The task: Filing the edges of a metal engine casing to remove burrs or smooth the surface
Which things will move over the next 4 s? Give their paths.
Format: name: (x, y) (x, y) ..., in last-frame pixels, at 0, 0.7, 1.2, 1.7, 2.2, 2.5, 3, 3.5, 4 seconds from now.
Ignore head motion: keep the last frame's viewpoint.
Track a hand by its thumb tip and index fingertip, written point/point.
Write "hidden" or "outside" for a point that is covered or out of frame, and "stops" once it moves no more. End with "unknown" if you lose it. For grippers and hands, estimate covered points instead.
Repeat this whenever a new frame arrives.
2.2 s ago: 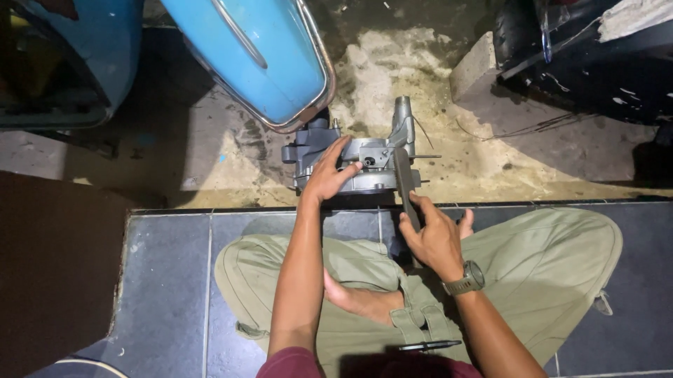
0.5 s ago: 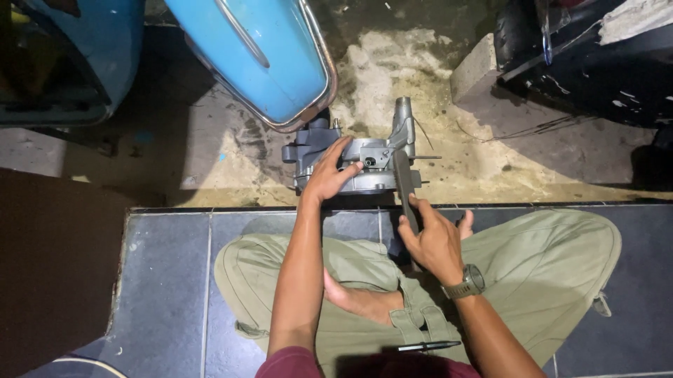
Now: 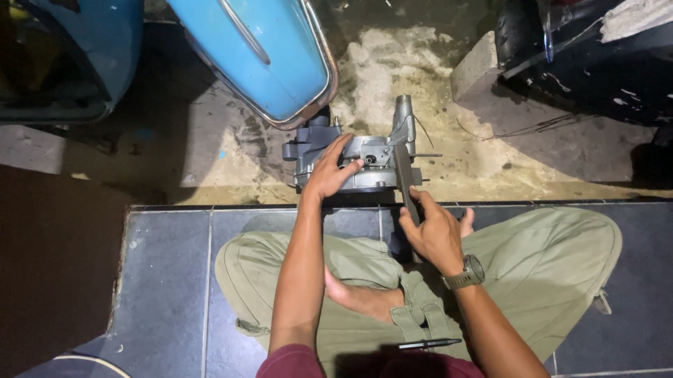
flat metal hand file: (406, 184) (401, 184) (398, 190) (397, 182) (396, 188) (396, 182) (393, 191) (394, 190) (392, 181)
right hand: (403, 213)/(408, 193) (401, 210)/(405, 191) (398, 220)/(402, 200) (399, 209)/(402, 191) (393, 216)/(398, 194) (399, 211)/(402, 190) (392, 221)/(396, 196) (398, 219)/(400, 196) (400, 212)/(399, 188)

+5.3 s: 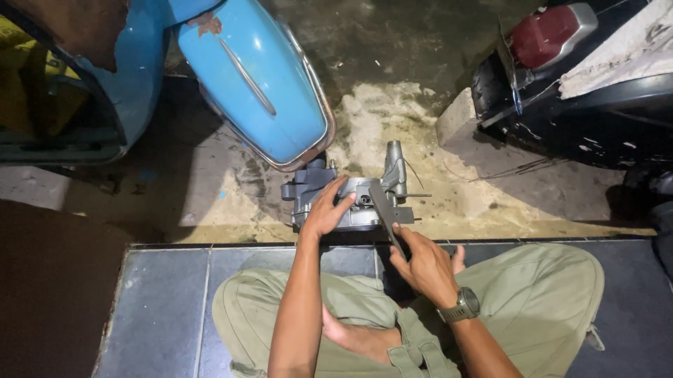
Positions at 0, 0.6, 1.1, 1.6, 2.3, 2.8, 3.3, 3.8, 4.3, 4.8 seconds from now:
left hand: (356, 198)/(347, 180) (356, 197)/(347, 180) (356, 196)/(347, 180) (356, 196)/(347, 180) (355, 195)/(347, 180) (354, 195)/(346, 180) (351, 196)/(343, 180) (346, 189)/(348, 187) (346, 191)/(345, 190) (355, 211)/(348, 196)

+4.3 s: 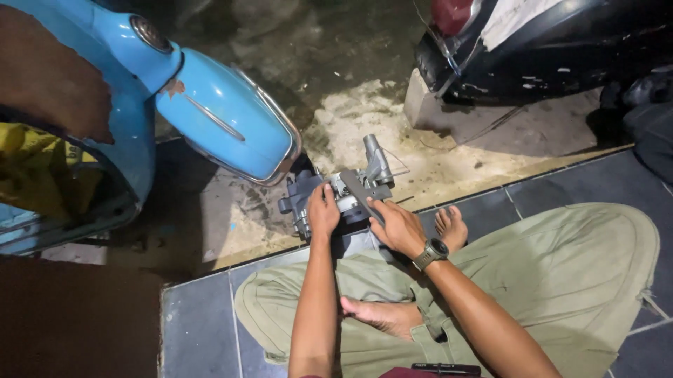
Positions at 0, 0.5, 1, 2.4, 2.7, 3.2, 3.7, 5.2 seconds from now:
left hand: (328, 186)/(330, 185) (341, 200)/(334, 189) (335, 196)/(335, 193) stops

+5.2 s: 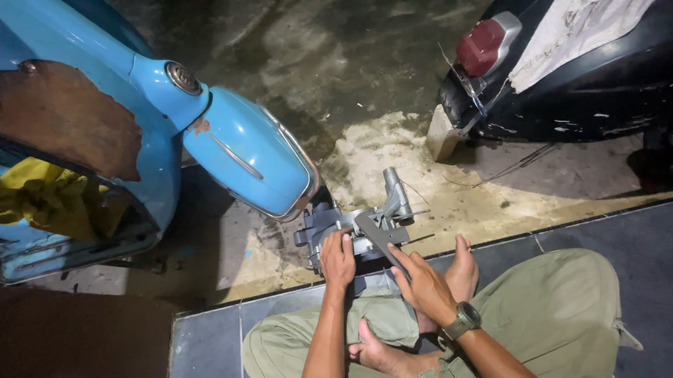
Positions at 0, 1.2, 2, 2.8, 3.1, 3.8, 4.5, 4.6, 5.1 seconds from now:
flat metal hand file: (382, 244) (387, 246) (387, 243) (393, 240) (392, 240) (394, 236) (382, 248) (386, 246) (392, 244)
right hand: (396, 273)/(391, 246) (400, 275)/(398, 248) (398, 270)/(394, 248) (408, 267)/(404, 244) (409, 268)/(404, 245) (405, 264)/(406, 239) (398, 275)/(393, 250) (401, 272)/(398, 247) (403, 270)/(403, 244)

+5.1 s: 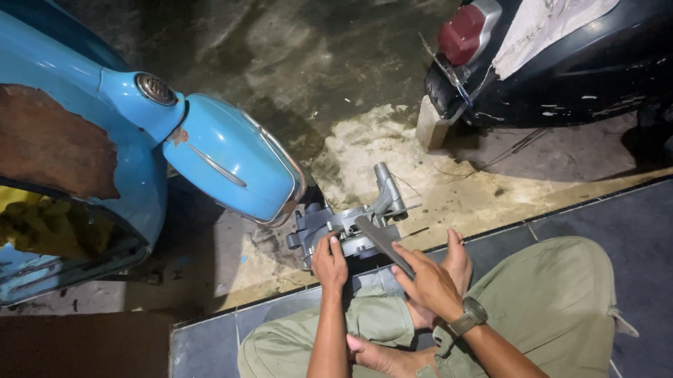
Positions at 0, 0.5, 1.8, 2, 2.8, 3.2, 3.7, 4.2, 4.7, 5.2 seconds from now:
flat metal hand file: (384, 245) (385, 245) (383, 246) (385, 245) (382, 246) (385, 247) (394, 244) (386, 247) (397, 241) (389, 245)
left hand: (333, 241)/(337, 235) (332, 241)/(337, 235) (330, 241)/(338, 236) (330, 241)/(338, 236) (330, 239)/(336, 237) (327, 238)/(335, 233) (336, 222)/(335, 217) (334, 223)/(337, 216) (336, 223)/(336, 216) (340, 211)/(334, 219)
right hand: (396, 271)/(395, 244) (401, 270)/(397, 244) (399, 271)/(395, 247) (400, 270)/(398, 246) (399, 271)/(395, 247) (401, 270)/(397, 248) (406, 265)/(402, 245) (399, 270)/(395, 253) (409, 262)/(406, 246) (399, 270)/(395, 251)

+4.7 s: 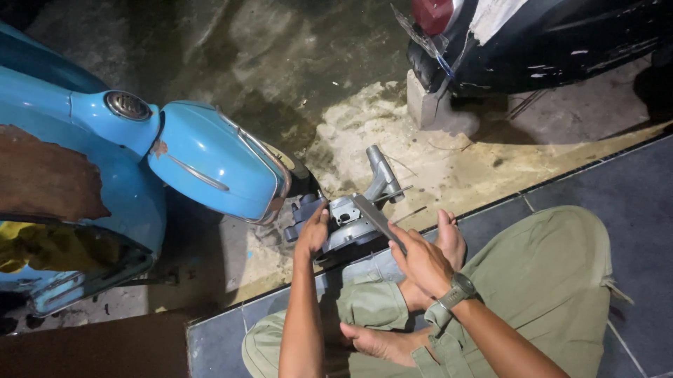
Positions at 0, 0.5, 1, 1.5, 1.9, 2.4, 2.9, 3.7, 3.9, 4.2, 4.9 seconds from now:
flat metal hand file: (381, 224) (373, 228) (369, 230) (378, 226) (377, 227) (372, 232) (380, 229) (371, 237) (378, 231) (384, 226) (375, 233)
right hand: (393, 244)/(391, 228) (385, 253)/(380, 234) (385, 250)/(382, 236) (391, 250)/(385, 227) (391, 250)/(388, 227) (388, 251)/(384, 234) (390, 248)/(384, 225) (386, 260)/(381, 244) (392, 249)/(388, 232) (396, 245)/(390, 224) (390, 251)/(386, 232)

